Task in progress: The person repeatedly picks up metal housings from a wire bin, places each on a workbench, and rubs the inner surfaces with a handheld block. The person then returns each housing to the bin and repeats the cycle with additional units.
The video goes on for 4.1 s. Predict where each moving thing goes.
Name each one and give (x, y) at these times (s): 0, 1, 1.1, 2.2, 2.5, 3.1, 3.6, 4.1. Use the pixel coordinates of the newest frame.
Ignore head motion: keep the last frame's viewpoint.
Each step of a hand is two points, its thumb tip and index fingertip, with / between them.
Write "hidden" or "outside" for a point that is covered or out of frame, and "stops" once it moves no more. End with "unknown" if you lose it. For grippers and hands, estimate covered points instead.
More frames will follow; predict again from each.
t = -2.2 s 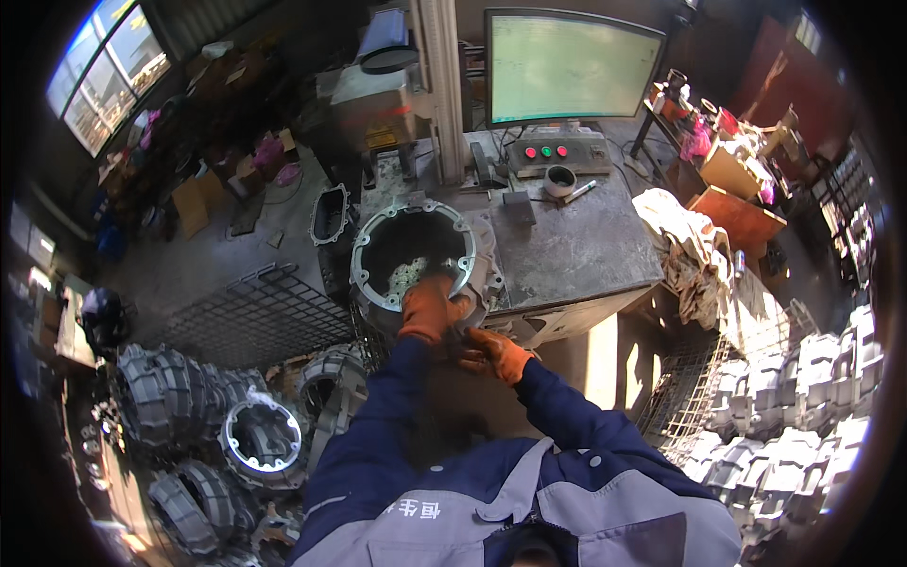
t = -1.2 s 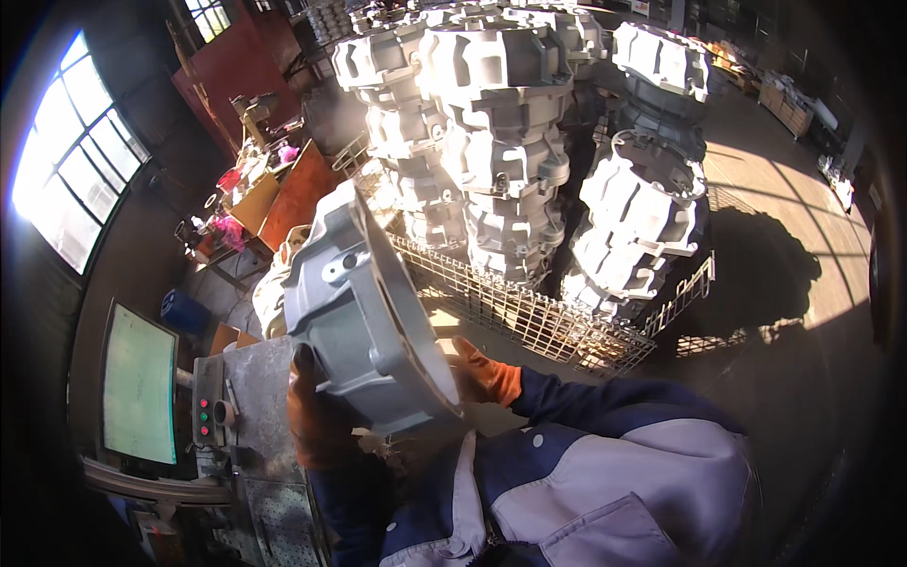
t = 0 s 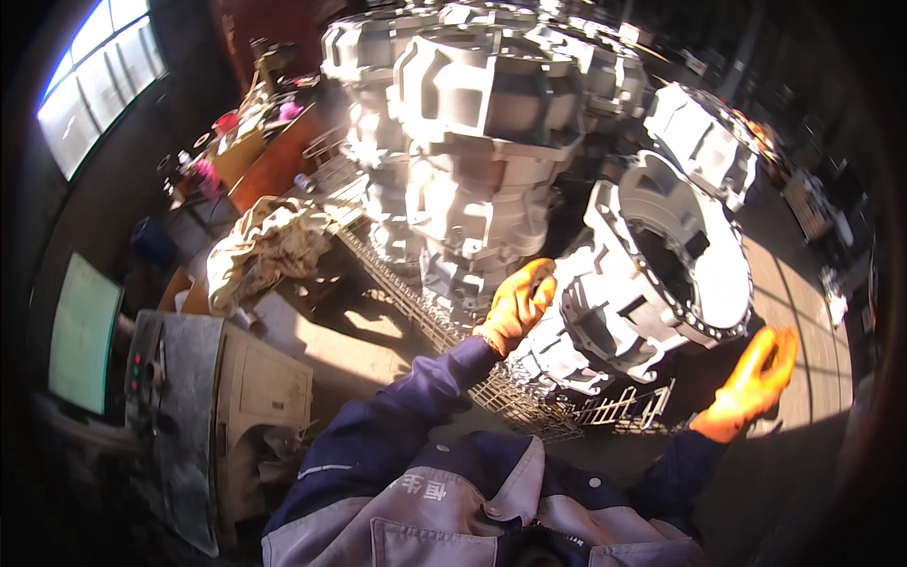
round cast metal housing: hidden outside outside outside outside (198, 500) (180, 511) (188, 503)
left hand: (544, 287)/(545, 275) outside outside unknown
right hand: (769, 331)/(782, 327) (289, 511)/(296, 506) (288, 513)/(295, 507) outside (210, 523)/(211, 515) (178, 468)/(182, 458) (177, 469)/(189, 455) (234, 490)/(238, 489)

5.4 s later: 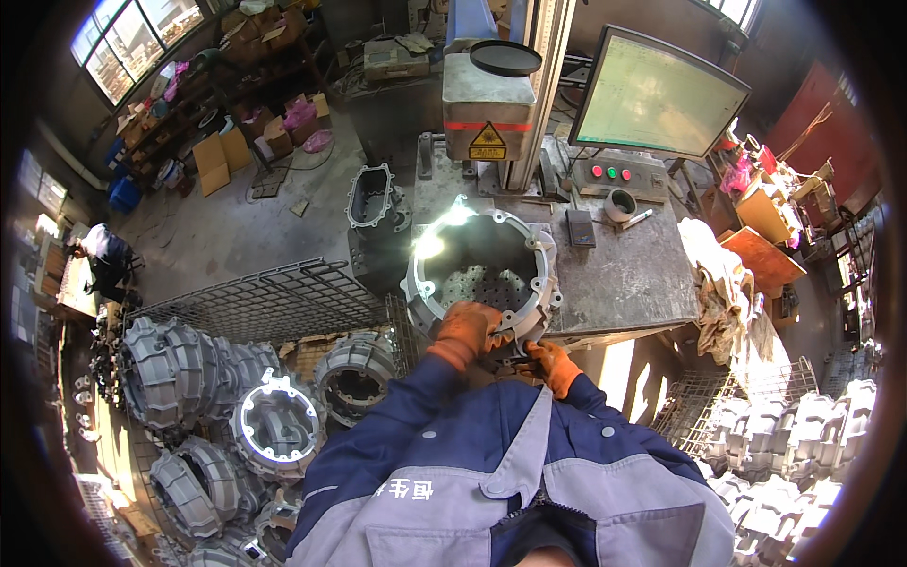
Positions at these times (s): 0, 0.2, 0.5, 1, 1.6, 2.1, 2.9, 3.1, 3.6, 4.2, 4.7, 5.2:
round cast metal housing: (482, 281) (483, 280) (483, 279) (480, 278) (484, 276) (482, 270) (482, 275) (480, 274) (478, 275) (467, 270) (476, 282) (493, 268)
left hand: (491, 338)/(489, 330) (493, 338)/(489, 329) (499, 337)/(488, 328) (496, 344)/(485, 329) (506, 333)/(491, 323) (503, 310)/(500, 303) (488, 329)/(486, 318) (495, 331)/(481, 322) (506, 340)/(496, 300) (505, 332)/(506, 297) (520, 335)/(507, 318) (551, 329)/(530, 321)
right hand: (531, 343)/(525, 348) (532, 343)/(526, 347) (574, 307)/(578, 305) (580, 258)/(581, 244) (549, 371)/(553, 379) (552, 346)/(549, 358) (536, 347)/(521, 353) (531, 343)/(514, 347) (516, 369)/(509, 351) (494, 344)/(487, 347) (509, 357)/(494, 359) (506, 356)/(503, 354)

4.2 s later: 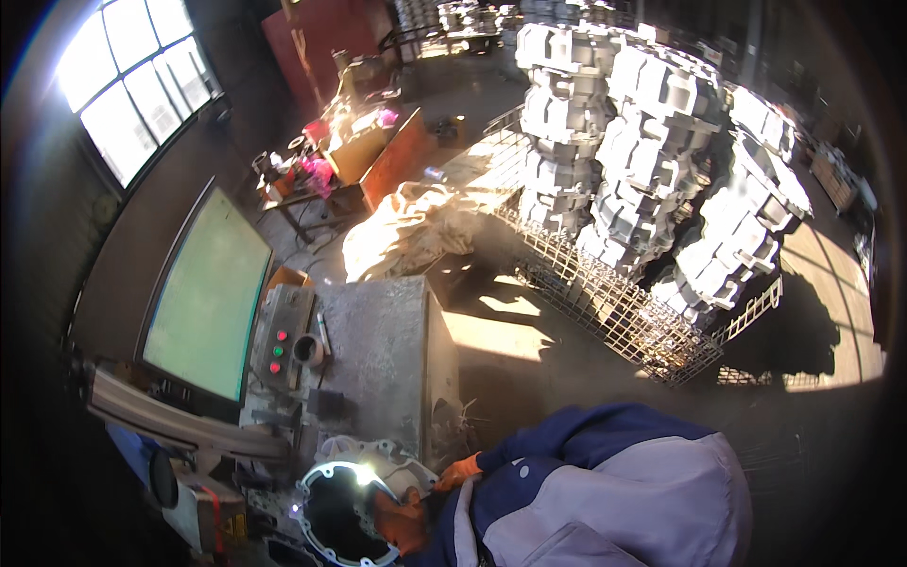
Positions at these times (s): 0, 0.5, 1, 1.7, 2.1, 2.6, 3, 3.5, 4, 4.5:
round cast metal housing: (361, 506) (375, 499) (356, 494) (681, 203) (784, 170) (773, 178) (795, 191) hidden hidden hidden
left hand: (415, 493)/(382, 488) (418, 482)/(402, 489) (407, 468)/(399, 483) (744, 280)/(734, 267) (805, 188)/(796, 175) (776, 140)/(775, 136) (768, 138)/(771, 120) (773, 439)/(783, 444) outside outside
right hand: (437, 484)/(441, 486) (446, 479)/(449, 490) (442, 487)/(443, 485) (714, 313)/(699, 300) (789, 224)/(764, 215) (760, 177)/(739, 178) (730, 383)/(722, 379) (619, 515)/(614, 507) (549, 496)/(549, 492) (563, 471)/(561, 467)

